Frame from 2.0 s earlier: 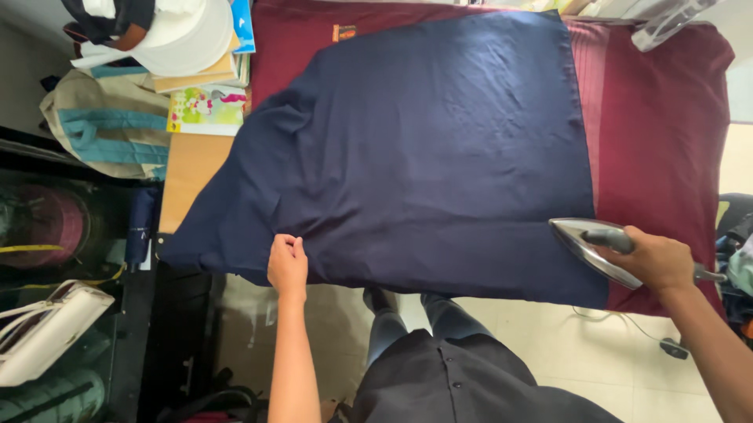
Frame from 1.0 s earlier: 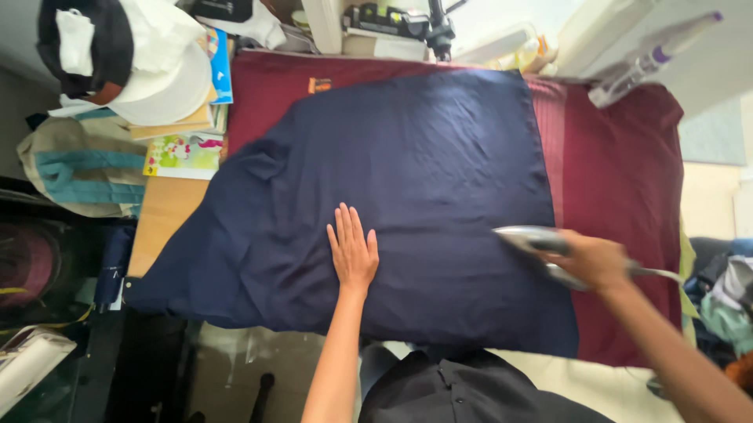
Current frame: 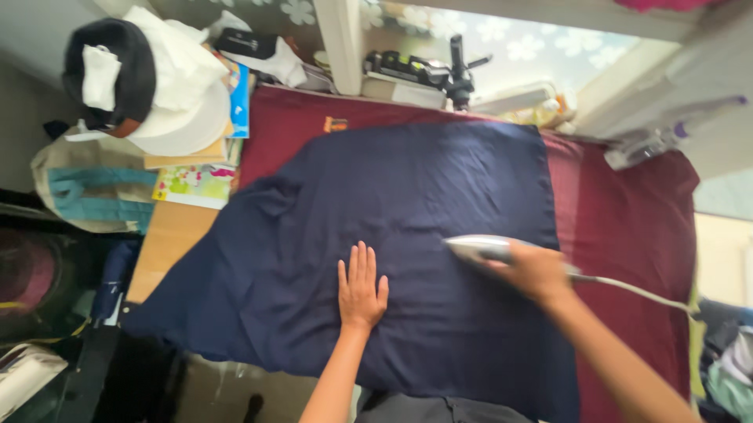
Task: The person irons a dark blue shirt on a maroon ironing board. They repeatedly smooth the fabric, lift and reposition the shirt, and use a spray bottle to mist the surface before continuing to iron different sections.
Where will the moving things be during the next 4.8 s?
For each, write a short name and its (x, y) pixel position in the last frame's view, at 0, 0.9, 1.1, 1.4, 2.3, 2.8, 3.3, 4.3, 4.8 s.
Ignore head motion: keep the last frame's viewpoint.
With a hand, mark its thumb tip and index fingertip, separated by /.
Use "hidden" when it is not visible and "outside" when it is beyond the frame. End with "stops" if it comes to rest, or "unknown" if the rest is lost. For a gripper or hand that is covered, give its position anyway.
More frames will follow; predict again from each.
grey and silver clothes iron: (500, 255) (506, 292) (518, 231) (526, 163) (546, 194) (492, 154) (616, 244) hidden hidden
dark blue garment: (376, 258) (376, 258) (376, 258) (376, 258) (376, 258) (376, 258) (376, 258) (421, 252) (387, 268)
left hand: (384, 279)/(368, 250) (385, 281)/(370, 251) (385, 281)/(371, 251) (385, 281)/(372, 251) (384, 282)/(370, 253) (382, 280)/(370, 251) (386, 279)/(374, 252) (273, 335)/(249, 329) (269, 339)/(266, 338)
right hand: (492, 262)/(508, 247) (491, 292)/(509, 285) (510, 236)/(530, 231) (513, 154)/(539, 152) (528, 191)/(549, 188) (480, 152)/(501, 149) (605, 224)/(636, 231) (547, 152)/(547, 150) (401, 304)/(405, 295)

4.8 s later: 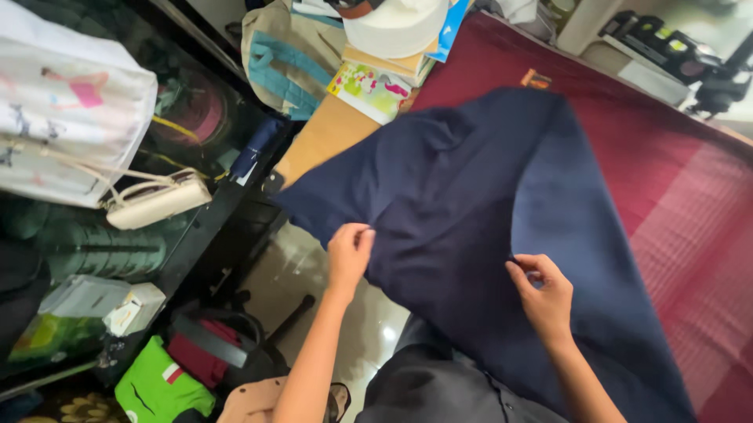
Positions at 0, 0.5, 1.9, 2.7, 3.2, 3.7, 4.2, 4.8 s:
dark blue garment: (494, 229) (483, 283) (520, 402) outside outside outside outside outside
left hand: (372, 231)/(369, 229) (503, 347)/(512, 344) (452, 363)/(442, 336) outside outside outside outside outside
right hand: (511, 261)/(518, 255) (524, 399)/(533, 393) outside outside outside outside outside outside

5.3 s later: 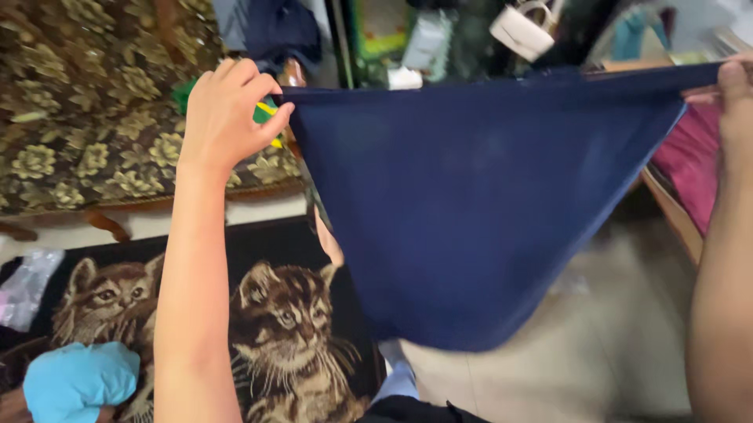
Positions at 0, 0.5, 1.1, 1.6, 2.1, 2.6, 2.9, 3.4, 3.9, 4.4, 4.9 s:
dark blue garment: (465, 200) (420, 148) (416, 265) (417, 298) (426, 233) (421, 203) (427, 194) (427, 194) hidden hidden hidden
left hand: (290, 109)/(271, 100) (228, 24)/(217, 15) (287, 158)/(278, 152) (302, 202)/(301, 194) (368, 216)/(356, 201) (387, 197)/(371, 180) (497, 216)/(492, 198) (655, 306)/(652, 305) outside outside outside
right hand: (734, 77)/(717, 73) (597, 65)/(591, 62) (477, 121)/(477, 129) (461, 168)/(461, 164) (470, 174)/(469, 165) (518, 161)/(522, 146) (586, 233)/(601, 221) outside outside outside outside

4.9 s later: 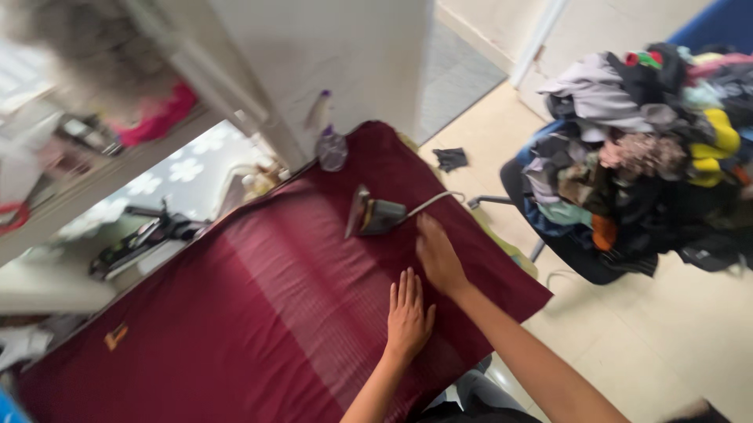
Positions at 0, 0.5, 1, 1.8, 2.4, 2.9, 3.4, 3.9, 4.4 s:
black garment: (653, 211) (653, 211) (653, 211) (665, 208) outside outside outside (751, 188) outside
left hand: (432, 305)/(414, 276) (515, 284)/(511, 276) (576, 258)/(575, 254) (597, 254)/(595, 253) (602, 245)/(600, 245) (588, 247)/(587, 247) (651, 238)/(642, 226) (626, 163)/(626, 174) (659, 151)/(649, 153)
right hand: (424, 241)/(422, 222) (539, 274)/(547, 259) (637, 256)/(640, 247) (689, 214)/(686, 217) outside outside outside outside (746, 176)/(746, 143)

